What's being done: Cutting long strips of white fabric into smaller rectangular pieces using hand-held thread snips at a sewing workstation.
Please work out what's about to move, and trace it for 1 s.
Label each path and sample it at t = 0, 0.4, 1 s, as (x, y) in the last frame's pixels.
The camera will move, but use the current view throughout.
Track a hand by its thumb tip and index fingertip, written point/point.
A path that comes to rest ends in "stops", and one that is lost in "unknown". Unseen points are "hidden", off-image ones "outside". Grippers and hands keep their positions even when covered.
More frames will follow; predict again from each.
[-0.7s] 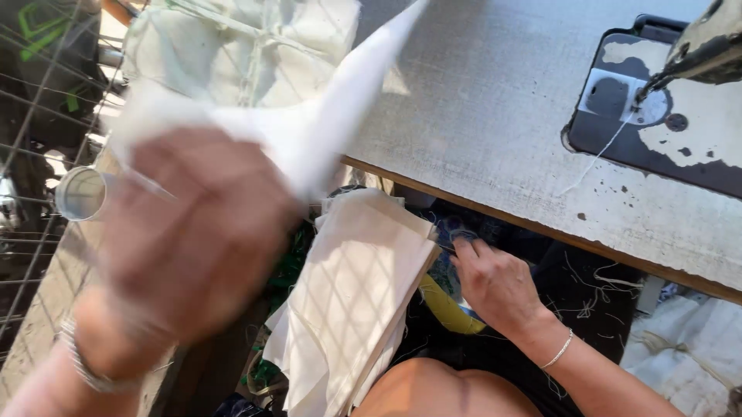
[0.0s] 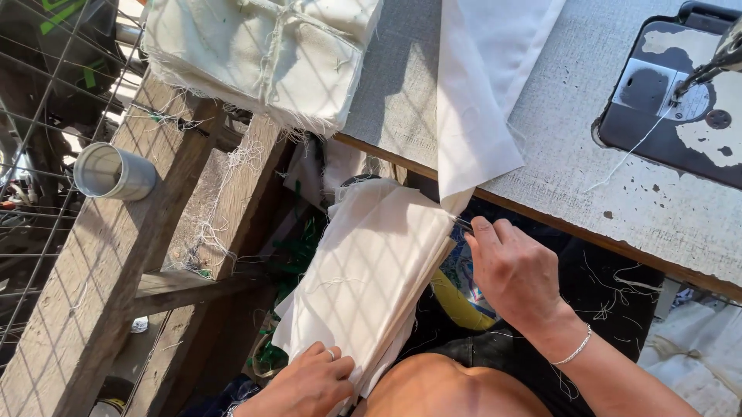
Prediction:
left hand: (347, 395)/(323, 404) (347, 372)/(348, 372) (373, 237)/(365, 218)
right hand: (469, 233)/(477, 223) (483, 222)/(470, 222) (461, 224)/(474, 223)

